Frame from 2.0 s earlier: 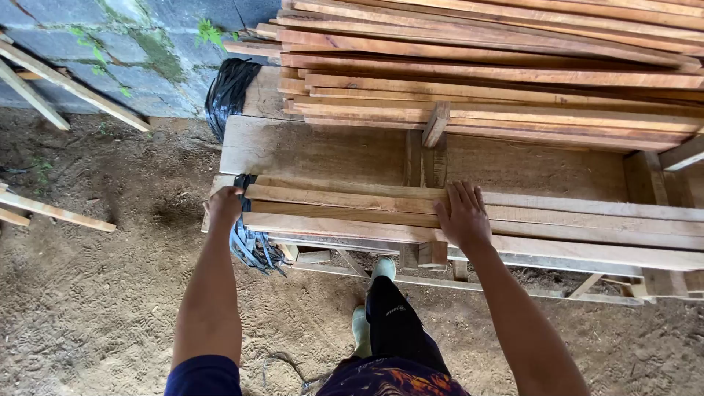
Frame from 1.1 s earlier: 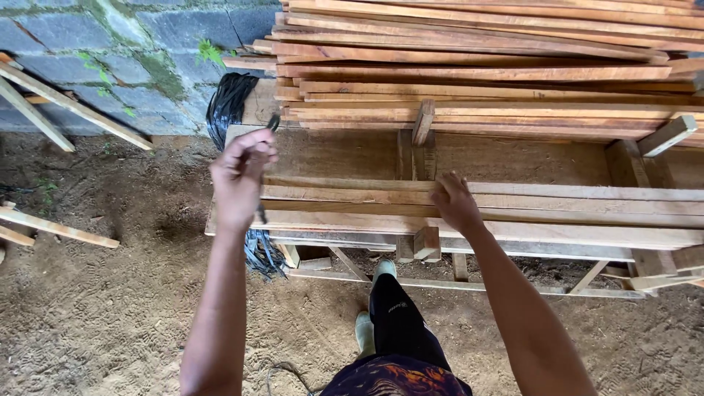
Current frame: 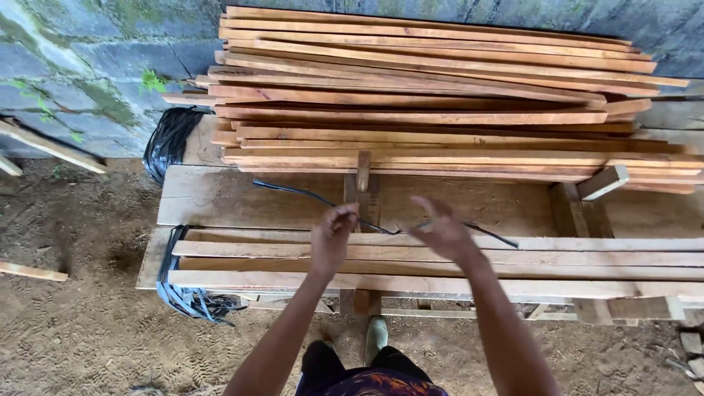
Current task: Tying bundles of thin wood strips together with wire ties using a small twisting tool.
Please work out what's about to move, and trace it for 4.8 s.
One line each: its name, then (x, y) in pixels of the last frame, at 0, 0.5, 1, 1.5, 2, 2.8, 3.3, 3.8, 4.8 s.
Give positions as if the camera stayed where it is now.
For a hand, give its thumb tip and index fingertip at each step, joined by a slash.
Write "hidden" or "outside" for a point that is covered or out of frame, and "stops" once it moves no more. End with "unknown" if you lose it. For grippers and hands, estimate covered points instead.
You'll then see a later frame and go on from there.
black plastic tie strip: (380, 229) (355, 211) (333, 225) (324, 225) (318, 250) (307, 298) (330, 247) (313, 246) (304, 265)
left hand: (354, 217)/(357, 207) (308, 221)/(312, 210) (293, 323)/(302, 321) (311, 303)/(317, 301) (327, 291)/(331, 290) (309, 302)/(322, 296) (316, 293)/(318, 293) (311, 249)/(305, 249) (307, 240)/(303, 243)
right hand: (403, 230)/(409, 197) (348, 214)/(351, 211) (317, 227)/(320, 230) (320, 225)/(325, 236) (319, 220)/(330, 227) (310, 240)/(311, 242) (320, 243)/(309, 230) (321, 232)/(319, 227) (321, 237)/(316, 228)

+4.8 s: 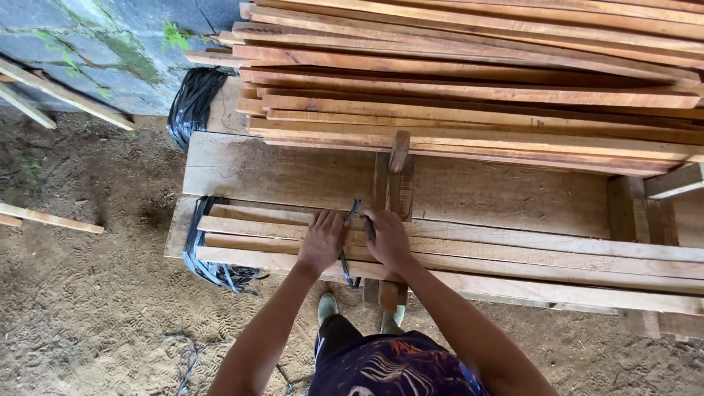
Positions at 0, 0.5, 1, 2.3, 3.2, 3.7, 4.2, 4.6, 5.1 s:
black plastic tie strip: (345, 247) (348, 247) (343, 239) (357, 241) (353, 234) (363, 233) (357, 230) (357, 229) (355, 238)
left hand: (348, 221)/(344, 224) (350, 228)/(348, 223) (344, 213)/(340, 226) (362, 217)/(362, 228) (356, 202)/(364, 212) (341, 217)/(334, 223) (353, 214)/(348, 224) (343, 192)/(358, 207) (346, 224)/(349, 242)
right hand: (366, 219)/(361, 210) (366, 208)/(363, 205) (365, 211)/(361, 203) (370, 219)/(365, 216) (367, 215)/(359, 207) (381, 216)/(382, 213) (359, 191)/(378, 202) (374, 167)/(360, 177) (366, 169)/(366, 187)

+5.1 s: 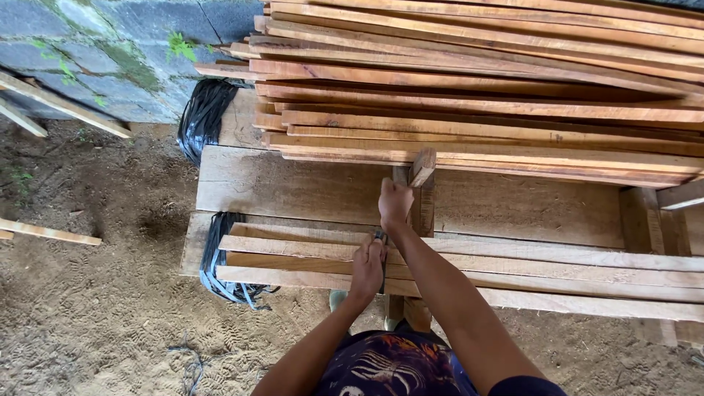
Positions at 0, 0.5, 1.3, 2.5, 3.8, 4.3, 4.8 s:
black plastic tie strip: (383, 251) (381, 253) (375, 253) (378, 255) (382, 254) (380, 257) (386, 269)
left hand: (376, 238)/(380, 257) (377, 238)/(382, 252) (364, 230)/(376, 248) (375, 248)/(379, 260) (379, 255)/(387, 253) (379, 255)/(381, 264) (389, 264)/(388, 270)
right hand: (389, 181)/(390, 199) (361, 198)/(367, 211) (376, 182)/(375, 205) (361, 191)/(370, 210) (357, 199)/(369, 213) (379, 189)/(378, 210) (358, 211)/(363, 223)

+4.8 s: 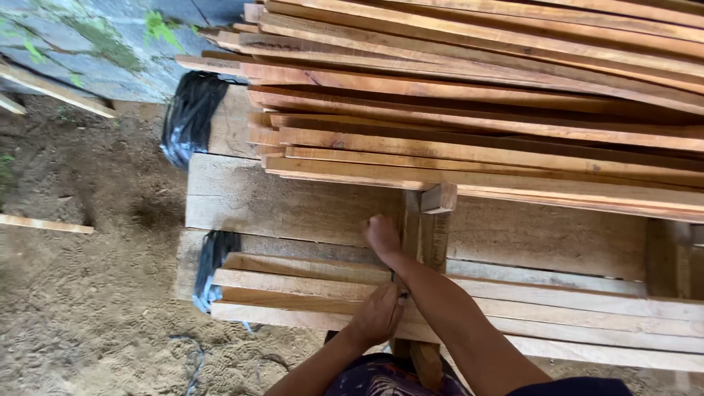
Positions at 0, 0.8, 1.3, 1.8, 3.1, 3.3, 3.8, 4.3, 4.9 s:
left hand: (403, 297)/(402, 302) (381, 231)/(383, 250) (382, 227)/(384, 244) (386, 252)/(381, 269) (399, 267)/(390, 262) (393, 263)/(389, 261) (390, 263)/(386, 262) (388, 277)/(379, 263) (389, 266)/(378, 269)
right hand: (366, 222)/(371, 235) (428, 261)/(421, 264) (409, 286)/(390, 268) (409, 285)/(390, 264) (386, 220)/(390, 190) (404, 268)/(402, 251) (398, 274)/(394, 263) (395, 280)/(389, 270) (398, 270)/(395, 270)

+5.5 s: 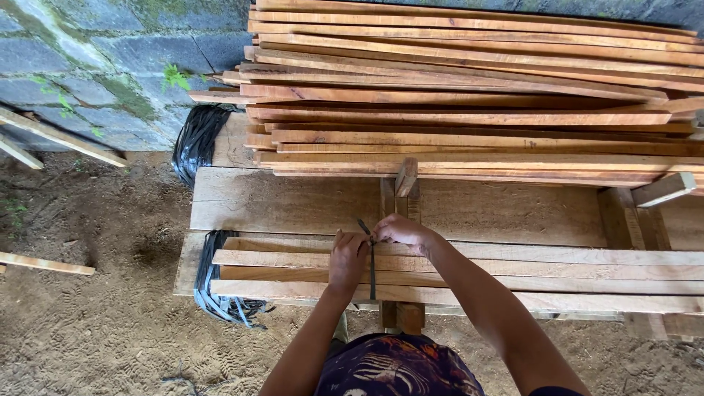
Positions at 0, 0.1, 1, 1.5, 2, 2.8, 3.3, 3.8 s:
bundle of pale wood strips: (504, 277) (504, 277) (504, 277) (504, 277) (501, 279) (499, 271) (493, 269) (496, 261)
left hand: (369, 244)/(370, 242) (371, 244)/(370, 242) (370, 252)/(366, 259) (370, 252)/(365, 259) (334, 254)/(330, 241) (338, 250)/(332, 231) (340, 264)/(332, 239) (280, 275)/(283, 267)
right hand: (376, 241)/(372, 239) (375, 240)/(372, 239) (365, 219)/(370, 222) (368, 216)/(370, 217) (433, 251)/(440, 249) (437, 241)/(447, 235) (428, 265)/(440, 237) (426, 260)/(441, 233)

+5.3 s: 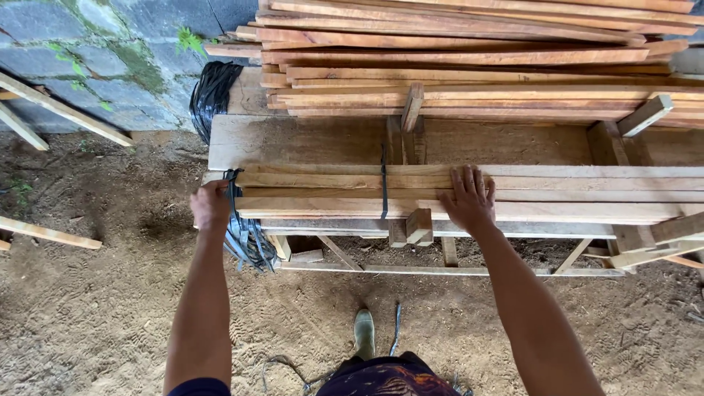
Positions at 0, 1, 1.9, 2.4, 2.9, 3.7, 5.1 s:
black plastic tie strip: (230, 185) (351, 77) (513, 200) (550, 175) (638, 208) (597, 137) (585, 160)
left hand: (219, 190)/(230, 185) (303, 140)/(309, 126) (505, 186)/(503, 186) (555, 173)/(558, 173) (590, 179)/(593, 172) (570, 216)/(594, 166) (554, 218)/(551, 211)
right hand: (440, 193)/(452, 169) (443, 198)/(456, 171) (551, 219)/(542, 221) (568, 213)/(557, 186) (642, 156)/(633, 169) (595, 143)/(595, 151) (601, 157)/(593, 159)

